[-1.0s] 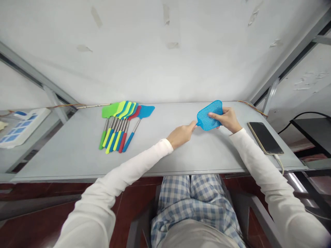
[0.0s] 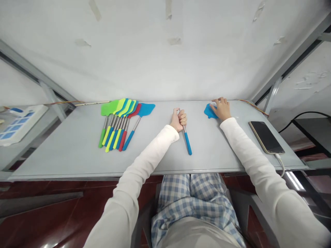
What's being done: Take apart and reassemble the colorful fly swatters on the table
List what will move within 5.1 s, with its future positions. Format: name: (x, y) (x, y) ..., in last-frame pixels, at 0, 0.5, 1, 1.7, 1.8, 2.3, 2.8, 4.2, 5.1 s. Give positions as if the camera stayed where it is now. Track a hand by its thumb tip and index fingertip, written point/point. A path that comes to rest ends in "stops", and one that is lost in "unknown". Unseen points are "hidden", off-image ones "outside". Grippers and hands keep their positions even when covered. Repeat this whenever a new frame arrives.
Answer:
metal telescopic rod: (182, 123) (182, 123) (178, 118) (178, 111) (177, 111) (175, 119) (188, 129) (184, 129) (193, 126)
blue handle grip: (188, 143) (192, 142) (187, 127) (188, 124) (189, 123) (216, 121) (238, 127) hidden (218, 120)
blue handle grip: (128, 141) (128, 141) (128, 141) (128, 141) (128, 141) (128, 141) (128, 141) (128, 141) (159, 135)
left hand: (180, 108)/(178, 116) (178, 111)/(180, 112) (166, 109)/(170, 110) (179, 104)/(180, 113) (179, 105)/(179, 112) (179, 108)/(177, 112) (192, 130)/(190, 119) (185, 132)/(189, 132) (139, 130)/(139, 126)
right hand: (210, 104)/(212, 101) (211, 114)/(208, 109) (185, 128)/(184, 125) (185, 119)/(186, 121) (184, 121)/(187, 121) (213, 120)/(214, 117) (209, 124)/(208, 122) (243, 119)/(245, 117) (216, 120)/(216, 114)

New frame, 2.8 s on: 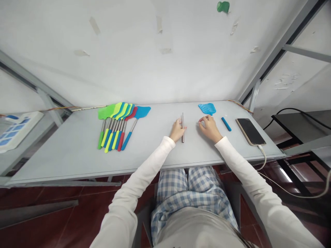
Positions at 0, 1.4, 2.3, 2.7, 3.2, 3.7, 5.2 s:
blue handle grip: (226, 124) hidden (209, 120) (214, 124) stops
blue fly swatter head: (142, 112) (142, 112) (142, 112) (193, 105) (202, 100) (192, 102) hidden
metal telescopic rod: (133, 125) (133, 125) (133, 125) (178, 122) (196, 124) (188, 126) (174, 127)
blue handle grip: (127, 141) (127, 141) (156, 134) (170, 131) (191, 142) (185, 146) (183, 145)
left hand: (186, 129)/(184, 119) (180, 131)/(183, 131) (137, 131)/(136, 128) (173, 130)/(175, 124) (194, 124)/(195, 122) (192, 112)/(193, 119) (172, 115)/(170, 122)
right hand: (201, 122)/(201, 121) (231, 117)/(233, 115) (208, 119)/(207, 114) (193, 116)/(190, 114) (199, 104)/(192, 109) (192, 104)/(190, 112) unknown

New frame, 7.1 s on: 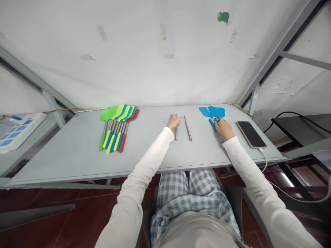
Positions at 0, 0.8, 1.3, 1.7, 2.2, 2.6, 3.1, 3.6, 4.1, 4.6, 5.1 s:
metal telescopic rod: (188, 128) (188, 128) (183, 126) (192, 123) (193, 127) (191, 127) (187, 139) stops
metal telescopic rod: (176, 128) (182, 131) (182, 125) (190, 122) (190, 126) (188, 125) (184, 127) stops
blue handle grip: (216, 121) (220, 124) (222, 127) stops
red fly swatter head: (136, 114) (136, 114) (136, 114) (136, 114) (145, 118) (169, 103) (152, 96) (155, 101) (143, 94) (182, 103) (194, 108)
metal telescopic rod: (127, 128) (127, 128) (127, 128) (127, 128) (144, 132) (170, 119) (169, 113) (172, 114) (164, 113) (173, 134) (185, 142)
red handle grip: (123, 143) (123, 143) (130, 145) (136, 146) (144, 147) (171, 138) (181, 127) (181, 124) (190, 130) (210, 125) (216, 128)
blue fly swatter head: (133, 112) (133, 112) (133, 112) (133, 112) (140, 114) (148, 117) stops
metal telescopic rod: (124, 127) (124, 127) (127, 127) (130, 127) (134, 127) (138, 128) stops
left hand: (182, 117)/(177, 114) (186, 129)/(184, 124) (126, 134)/(121, 131) (130, 134)/(129, 130) (146, 136)/(144, 137) (171, 124)/(172, 125) (174, 113)/(175, 112) (169, 104)/(167, 113) (158, 97)/(155, 105) (181, 116)/(180, 120) (193, 119)/(191, 127)
right hand: (215, 121)/(218, 121) (215, 124)/(217, 120) (178, 135)/(177, 128) (193, 125)/(189, 120) (191, 122)/(188, 120) (189, 125)/(191, 121) (185, 120)/(181, 123) (181, 123)/(184, 128) (191, 129)/(192, 136) (207, 124)/(211, 123) (195, 102)/(193, 106)

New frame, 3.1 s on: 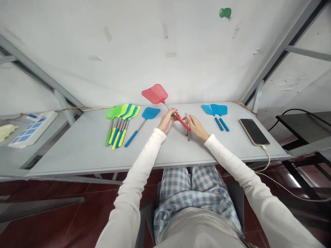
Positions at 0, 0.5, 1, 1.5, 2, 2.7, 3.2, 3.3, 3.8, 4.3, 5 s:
red fly swatter head: (155, 94) (158, 99) (146, 92) (184, 100) (196, 105) (191, 102) (193, 104) (192, 105) (191, 92) (199, 105) (200, 110)
metal telescopic rod: (171, 110) (174, 112) (167, 111) (174, 130) (187, 137) (185, 137) (186, 139) (186, 139) (188, 135) (181, 143) (190, 135)
red handle grip: (183, 123) (183, 121) (191, 126) (212, 122) (217, 125) stops
left hand: (176, 110)/(177, 110) (172, 102)/(170, 111) (160, 95)/(158, 103) (183, 113)/(181, 117) (195, 116)/(193, 124) (193, 114)/(189, 123) (193, 112)/(192, 119) (193, 112)/(192, 119) (191, 107)/(191, 116) (184, 121)/(181, 128) (192, 112)/(192, 116)
right hand: (186, 117)/(183, 121) (183, 120)/(186, 125) (193, 125)/(194, 132) (210, 121)/(213, 121) (197, 99)/(195, 104) (193, 93)/(192, 100) (195, 97)/(195, 103) (194, 98)/(194, 103) (194, 84)/(193, 90) (201, 100)/(203, 99) (189, 104)/(191, 113)

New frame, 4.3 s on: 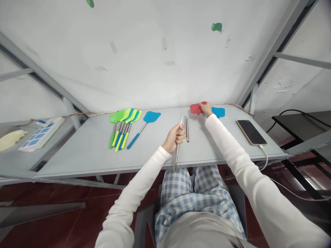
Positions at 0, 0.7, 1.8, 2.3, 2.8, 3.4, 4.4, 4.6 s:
metal telescopic rod: (178, 143) (187, 135) (185, 125) (179, 125) (182, 127) stops
left hand: (181, 122)/(179, 129) (190, 114)/(190, 118) (186, 126)/(189, 127) (182, 134)/(181, 125) (190, 143)/(188, 131) (191, 140)/(187, 121) (191, 136)/(188, 123) (191, 136)/(188, 125)
right hand: (199, 103)/(201, 103) (186, 107)/(189, 115) (191, 109)/(188, 112) (187, 118)/(185, 116) (187, 118)/(184, 118) (188, 117)/(186, 114) stops

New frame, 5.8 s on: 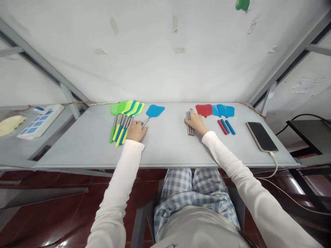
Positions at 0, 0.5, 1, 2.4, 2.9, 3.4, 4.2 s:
blue fly swatter head: (155, 111) (195, 94) (204, 97) (203, 102) hidden hidden (230, 111)
metal telescopic rod: (146, 123) (189, 114) (203, 119) (192, 125) (187, 127) (184, 120) (186, 107)
blue handle grip: (153, 135) (183, 133) (201, 137) (185, 144) (184, 158) (186, 147) (202, 127)
left hand: (147, 126)/(144, 124) (188, 118)/(184, 116) (206, 109)/(206, 113) (199, 111)/(197, 112) (194, 114)/(191, 121) (184, 103)/(180, 115) (178, 90)/(192, 95)
right hand: (187, 119)/(191, 109) (199, 101)/(189, 106) unknown

